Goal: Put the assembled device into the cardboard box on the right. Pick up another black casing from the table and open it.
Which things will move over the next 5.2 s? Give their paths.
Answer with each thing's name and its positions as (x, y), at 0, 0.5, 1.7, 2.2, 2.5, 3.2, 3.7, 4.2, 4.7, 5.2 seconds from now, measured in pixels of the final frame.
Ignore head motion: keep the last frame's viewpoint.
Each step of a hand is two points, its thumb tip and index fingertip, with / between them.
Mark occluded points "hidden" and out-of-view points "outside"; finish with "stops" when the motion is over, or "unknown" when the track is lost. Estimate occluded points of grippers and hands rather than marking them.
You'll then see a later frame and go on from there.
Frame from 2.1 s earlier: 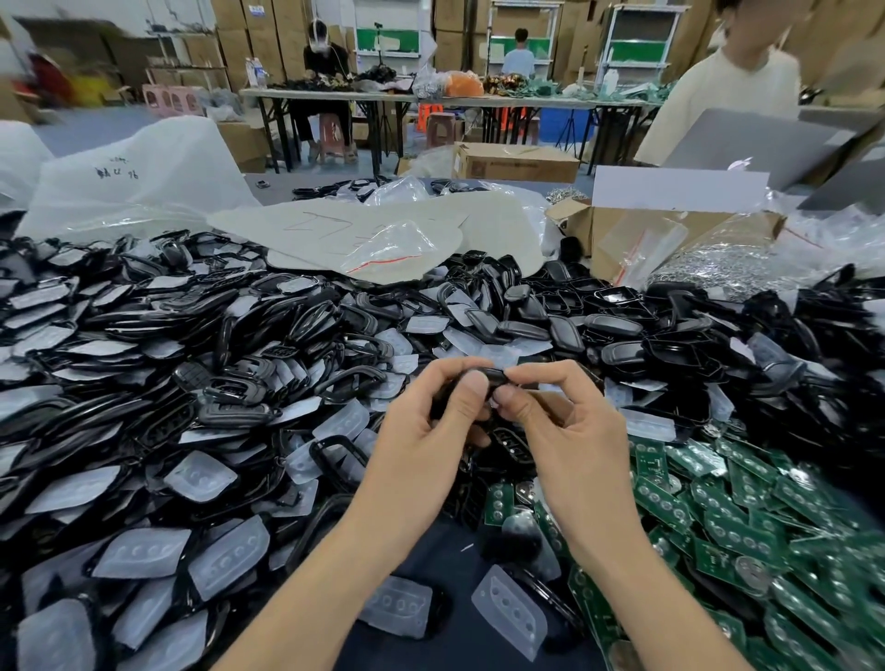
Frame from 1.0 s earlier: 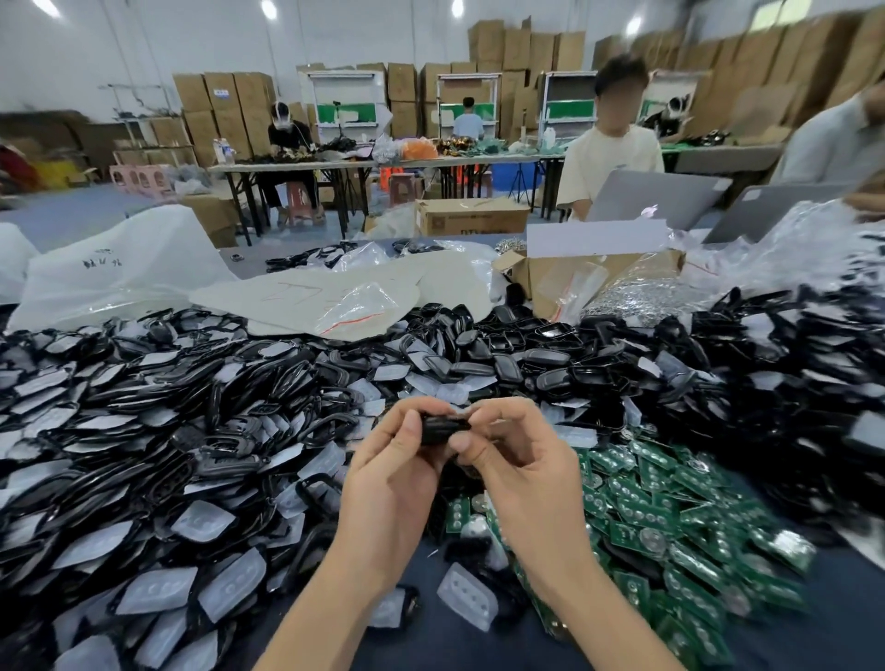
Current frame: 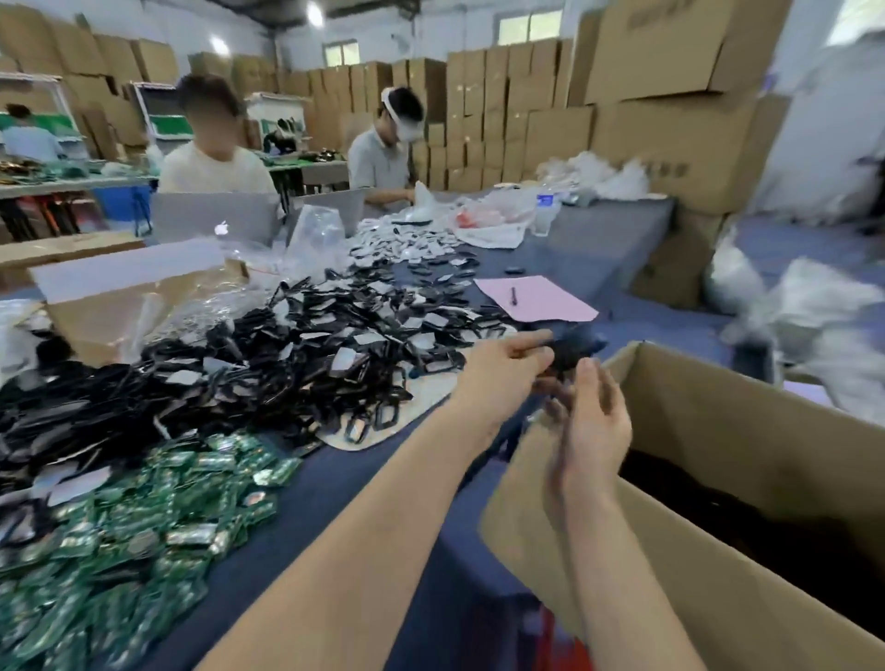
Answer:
black key fob casing: hidden hidden hidden hidden hidden hidden (6, 412) (47, 415) (21, 441) outside
green circuit board: hidden hidden hidden hidden hidden hidden hidden (26, 543) (15, 542) outside
left hand: (542, 356)/(554, 339) (364, 366)/(383, 354) outside outside outside outside outside (11, 550)/(42, 509) (15, 560)/(27, 523) outside
right hand: (581, 364)/(582, 360) (398, 384)/(385, 363) outside (8, 431)/outside (42, 449)/(49, 416) (47, 458)/(60, 439) (27, 420)/(53, 393) (52, 400)/(32, 407) (6, 426)/outside outside

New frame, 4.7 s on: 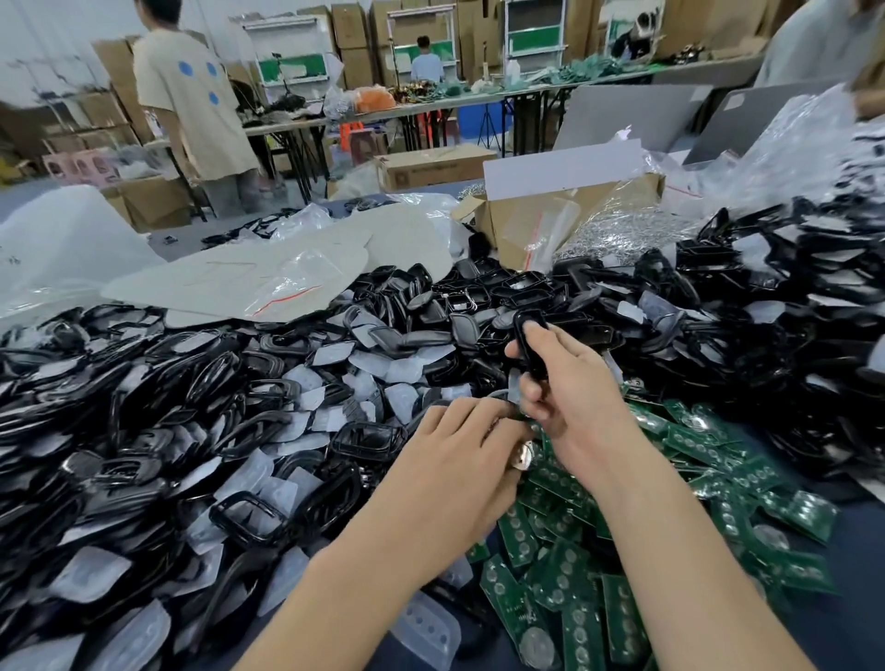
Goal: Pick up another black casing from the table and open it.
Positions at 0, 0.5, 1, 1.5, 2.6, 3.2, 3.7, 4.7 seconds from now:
black key fob casing: (531, 347) (499, 366) (450, 367) (416, 382) (410, 384) (403, 387) stops
green circuit board: (520, 454) (369, 379) (387, 398) (406, 390) stops
left hand: (519, 473)/(526, 437) (369, 381)/(381, 354) (379, 385)/(383, 369) (386, 391)/(381, 390) (388, 385)/(388, 386) (384, 384)/(376, 388) (387, 384)/(392, 373) (389, 382)/(397, 377)
right hand: (520, 327)/(513, 341) (491, 369)/(477, 337) (470, 367)/(447, 353) (432, 401)/(413, 368) (428, 403)/(407, 366) (419, 406)/(398, 370) (412, 403)/(396, 370) (415, 394)/(398, 365)

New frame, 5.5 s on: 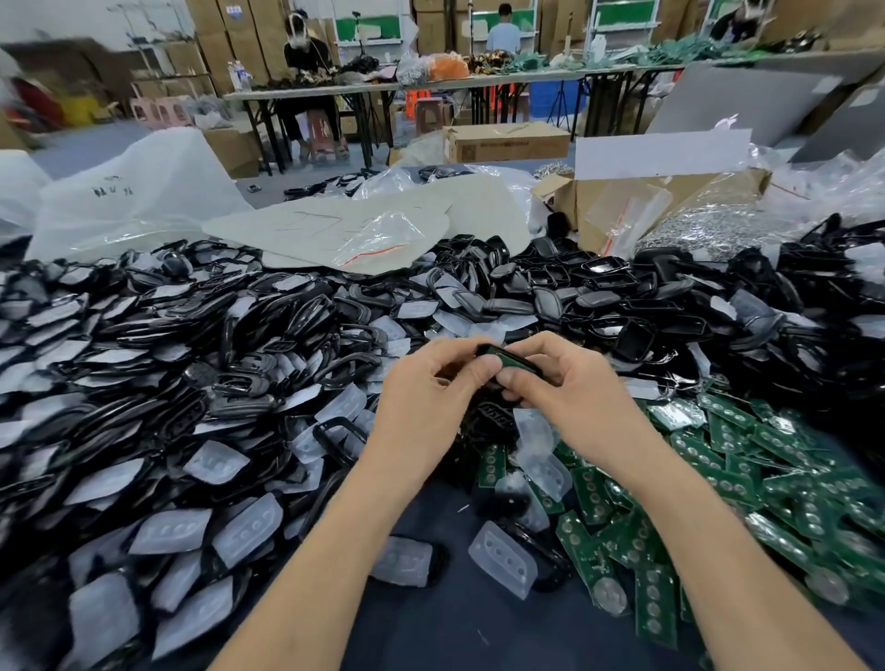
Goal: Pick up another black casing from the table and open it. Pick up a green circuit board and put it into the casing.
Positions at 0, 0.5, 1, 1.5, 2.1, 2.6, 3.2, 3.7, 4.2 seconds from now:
black key fob casing: (509, 365) (515, 363) (502, 413) (494, 383) (491, 379) (494, 382) (497, 386) (489, 381) (493, 380)
green circuit board: (509, 364) (513, 361) (500, 411) (497, 395) (493, 375) (495, 379) (498, 383) hidden hidden
black cover with translucent pad: (408, 562) (408, 562) (418, 449) (448, 367) (442, 370) (444, 370) (443, 371) (440, 372) (450, 370)
left hand: (492, 355)/(506, 342) (396, 526)/(403, 512) (401, 442)/(396, 445) (432, 353)/(451, 348) (432, 355)/(464, 348) (420, 360)/(450, 345) (418, 361)/(439, 340) (437, 358)/(455, 354) (427, 359)/(462, 352)
right hand: (494, 372)/(496, 360) (503, 361)/(510, 358) (490, 408)/(469, 369) (461, 348)/(451, 348) (455, 355)/(449, 355) (454, 361)/(453, 354) (459, 369)/(454, 350) (452, 366)/(446, 368) (465, 355)/(445, 361)

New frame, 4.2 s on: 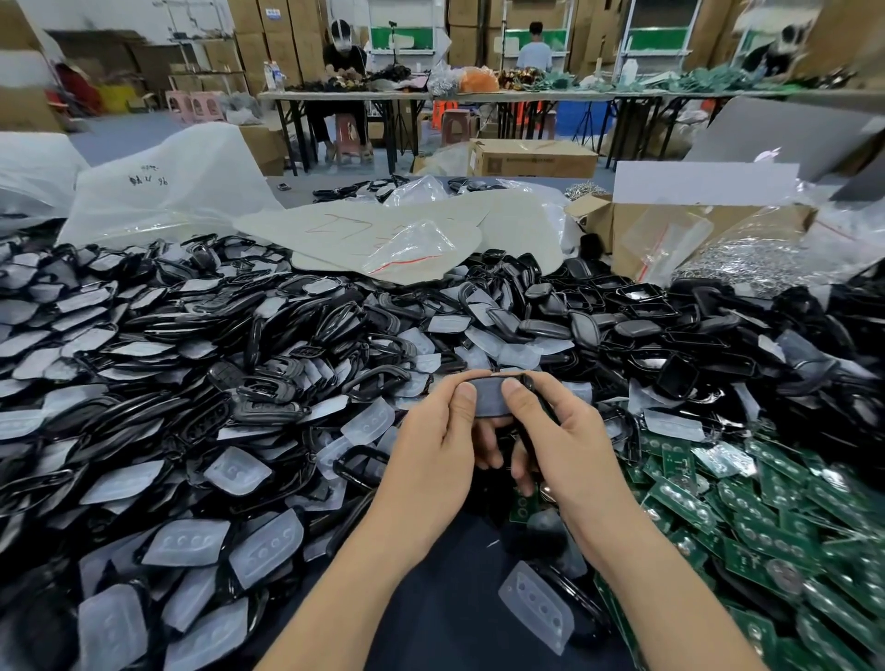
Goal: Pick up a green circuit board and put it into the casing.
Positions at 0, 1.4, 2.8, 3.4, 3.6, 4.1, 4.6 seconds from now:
black key fob casing: (535, 410) (521, 402) (531, 383) (509, 400) (508, 400) (507, 398) (516, 389)
green circuit board: hidden (522, 399) (531, 382) (507, 401) (506, 401) (507, 396) hidden
black cover with translucent pad: (489, 396) (471, 375) (486, 374) (479, 377) (477, 377) (488, 382) (508, 381)
left hand: (466, 381)/(502, 376) (454, 376)/(458, 370) (471, 376)/(471, 376) (463, 377)/(460, 377) (460, 377)/(457, 379) (478, 394)/(476, 398) (493, 405)/(505, 396)
right hand: (507, 380)/(486, 385) (514, 387)/(497, 365) (520, 370)/(509, 393) (496, 403)/(484, 397) (494, 404)/(483, 399) (491, 400)/(478, 407) (503, 394)/(485, 396)

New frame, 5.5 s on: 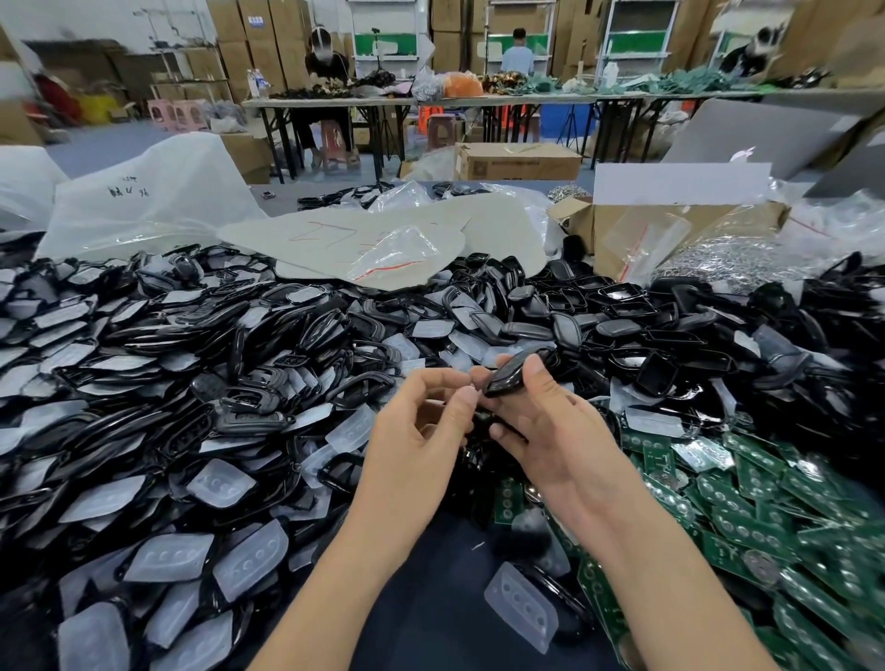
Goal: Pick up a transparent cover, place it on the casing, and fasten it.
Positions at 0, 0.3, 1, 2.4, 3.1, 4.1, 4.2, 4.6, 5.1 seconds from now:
black key fob casing: (513, 376) (515, 378) (508, 378) (505, 380) (505, 371) (511, 394) (510, 395) (508, 394) (491, 402)
black cover with translucent pad: (512, 371) (513, 372) (506, 373) (504, 374) (504, 367) (510, 389) (509, 389) (506, 389) (489, 397)
left hand: (469, 390)/(478, 384) (482, 394)/(489, 392) (477, 392)/(507, 415) (477, 391)/(502, 412) (476, 389)/(493, 405) (482, 407)/(477, 405) (479, 409)/(474, 405) (479, 404)/(479, 397) (461, 401)/(468, 398)
right hand: (527, 353)/(487, 357) (533, 356)/(490, 361) (510, 371)/(473, 362) (504, 378)/(467, 373) (509, 369)/(468, 354) (507, 392)/(503, 381) (499, 399)/(499, 383) (493, 402)/(498, 383) (482, 407)/(485, 389)

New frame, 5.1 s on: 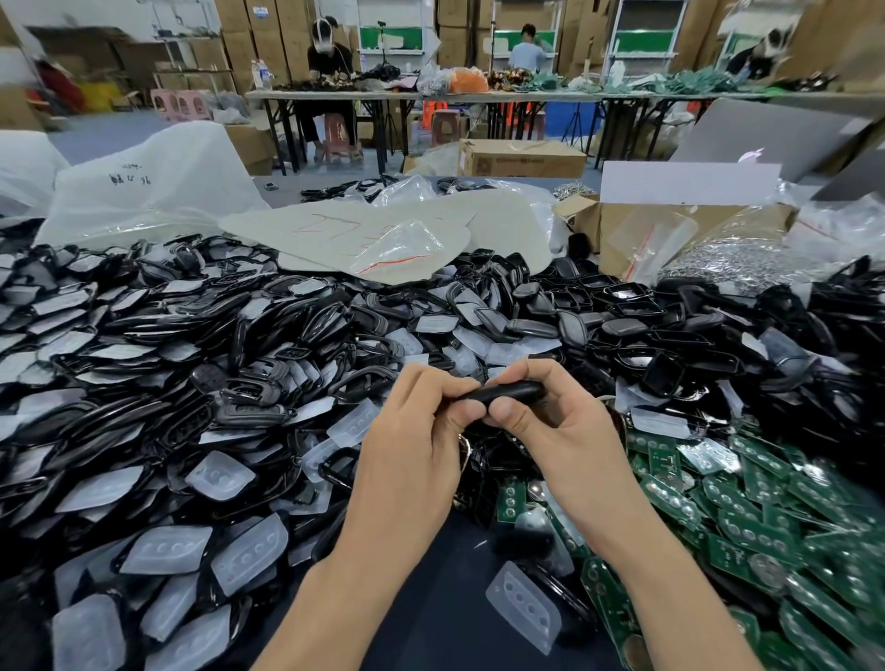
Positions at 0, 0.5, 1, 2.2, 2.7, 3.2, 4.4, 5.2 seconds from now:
black key fob casing: (498, 398) (497, 386) (517, 401) (492, 402) (489, 403) (487, 391) stops
black cover with translucent pad: (496, 393) (497, 379) (517, 396) (492, 399) (489, 400) (487, 387) stops
left hand: (467, 396)/(474, 394) (453, 382)/(471, 383) (485, 389)/(491, 413) (462, 393)/(479, 380) (454, 398)/(477, 387) (472, 384)/(477, 363) (459, 385)/(475, 368) (451, 395)/(470, 377)
right hand: (489, 403)/(492, 385) (499, 388)/(493, 358) (504, 380)/(495, 375) (493, 394)/(484, 382) (489, 396)/(488, 384) (506, 383)/(492, 367) (528, 364)/(486, 349) (514, 381)/(474, 355)

